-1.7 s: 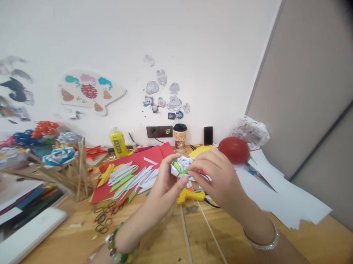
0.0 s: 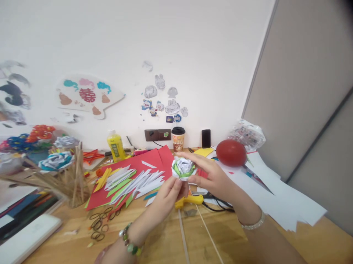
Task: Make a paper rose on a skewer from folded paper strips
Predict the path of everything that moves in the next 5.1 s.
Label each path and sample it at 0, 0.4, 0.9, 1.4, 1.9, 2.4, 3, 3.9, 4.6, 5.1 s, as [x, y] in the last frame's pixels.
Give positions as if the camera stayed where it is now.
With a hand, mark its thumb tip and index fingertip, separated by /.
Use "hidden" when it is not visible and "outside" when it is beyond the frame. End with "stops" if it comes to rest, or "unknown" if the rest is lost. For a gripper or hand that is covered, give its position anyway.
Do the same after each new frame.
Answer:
white and green paper rose on a skewer: [184, 169] [185, 169] [176, 177] [169, 172] [170, 174] [170, 174] [179, 181] [177, 179] [170, 174] [165, 171]
left hand: [184, 177]/[183, 194] [185, 180]/[187, 182] [191, 186]/[178, 167] [184, 180]/[174, 166] [184, 184]/[177, 167] [184, 183]/[178, 167] [189, 197]/[185, 177] [185, 190]/[182, 179] [179, 183]/[175, 173] [175, 180]/[172, 167]
right hand: [186, 180]/[180, 153] [189, 183]/[180, 156] [193, 179]/[182, 171] [191, 188]/[177, 179] [191, 187]/[178, 174] [190, 188]/[178, 177] [189, 181]/[190, 184] [191, 180]/[189, 188] [187, 181]/[180, 176] [186, 184]/[172, 171]

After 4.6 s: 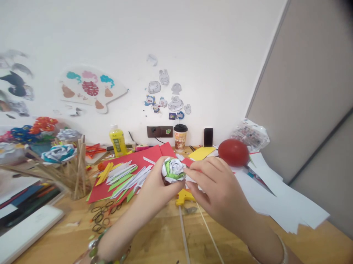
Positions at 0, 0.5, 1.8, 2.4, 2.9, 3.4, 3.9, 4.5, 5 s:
white and green paper rose on a skewer: [174, 171] [168, 168] [173, 180] [172, 180] [173, 179] [174, 179] [173, 178] [171, 173] [170, 172]
left hand: [182, 180]/[178, 170] [179, 177]/[175, 164] [175, 188]/[178, 166] [172, 187]/[178, 166] [171, 187]/[178, 167] [171, 184]/[178, 164] [171, 185]/[178, 163] [174, 181]/[172, 161] [173, 178]/[169, 159]
right hand: [191, 179]/[183, 174] [190, 182]/[176, 168] [196, 184]/[182, 170] [197, 186]/[183, 176] [196, 194]/[181, 184] [195, 192]/[181, 182] [190, 190]/[180, 179] [195, 196]/[181, 184] [192, 193]/[180, 178]

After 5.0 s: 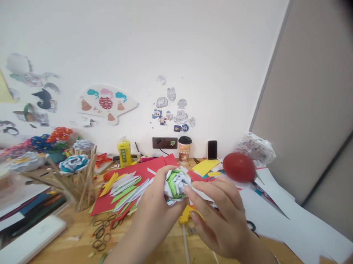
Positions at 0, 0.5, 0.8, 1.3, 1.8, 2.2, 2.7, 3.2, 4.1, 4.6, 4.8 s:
white and green paper rose on a skewer: [177, 186] [182, 195] [182, 196] [182, 201] [180, 198] [180, 200] [181, 198] [178, 196] [179, 188] stops
left hand: [179, 192]/[176, 172] [179, 205]/[186, 184] [179, 207]/[186, 187] [177, 215]/[188, 197] [188, 212]/[190, 190] [186, 215]/[190, 191] [182, 213]/[189, 187] [185, 211]/[186, 187] [182, 199]/[183, 180] stops
right hand: [200, 209]/[187, 192] [208, 209]/[191, 204] [207, 206]/[192, 202] [203, 211]/[190, 209] [220, 211]/[201, 207] [212, 210]/[193, 204] [205, 218]/[190, 208] [211, 212]/[192, 204] [198, 207]/[185, 200] [196, 204]/[185, 194] [195, 205]/[184, 198]

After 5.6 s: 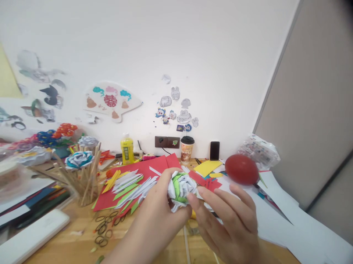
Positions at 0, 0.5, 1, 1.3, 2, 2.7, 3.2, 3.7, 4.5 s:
white and green paper rose on a skewer: [182, 189] [181, 189] [179, 187] [161, 175] [157, 173] [150, 168] [191, 208] [202, 176] [171, 167]
left hand: [184, 200]/[184, 182] [184, 199]/[184, 180] [189, 198]/[183, 175] [179, 181]/[171, 170] [173, 175]/[173, 177] [167, 168]/[158, 147] [206, 214]/[191, 181] [221, 228]/[190, 169] [180, 187]/[164, 164]
right hand: [199, 208]/[190, 199] [200, 208]/[189, 199] [205, 206]/[192, 195] [172, 210]/[173, 184] [182, 207]/[169, 208] [179, 202]/[168, 211] unknown

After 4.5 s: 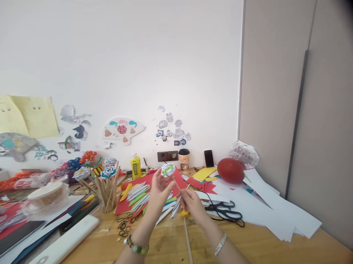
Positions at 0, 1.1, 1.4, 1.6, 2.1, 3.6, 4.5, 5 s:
white and green paper rose on a skewer: [168, 171] [160, 173] [158, 171] [157, 170] [158, 170] hidden [175, 185] [145, 233]
left hand: [173, 180]/[163, 169] [153, 167]/[157, 167] [151, 165]/[154, 164] [152, 164]/[154, 164] [155, 162]/[157, 164] [168, 210]/[158, 181] [118, 207]/[113, 198] [153, 240]/[143, 210]
right hand: [181, 189]/[178, 199] [191, 198]/[183, 190] [185, 200]/[178, 191] [185, 201]/[176, 192] [181, 201]/[174, 198] unknown

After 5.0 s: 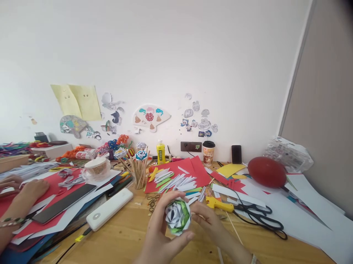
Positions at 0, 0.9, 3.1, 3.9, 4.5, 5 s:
white and green paper rose on a skewer: [178, 216] [96, 123] [135, 149] stops
left hand: [190, 228]/[179, 197] [122, 125]/[86, 108] [124, 161]/[117, 156] unknown
right hand: [192, 215]/[186, 218] [213, 194]/[212, 182] [204, 202]/[198, 197] [205, 201]/[198, 197] [198, 217]/[191, 219] [199, 220]/[192, 221]

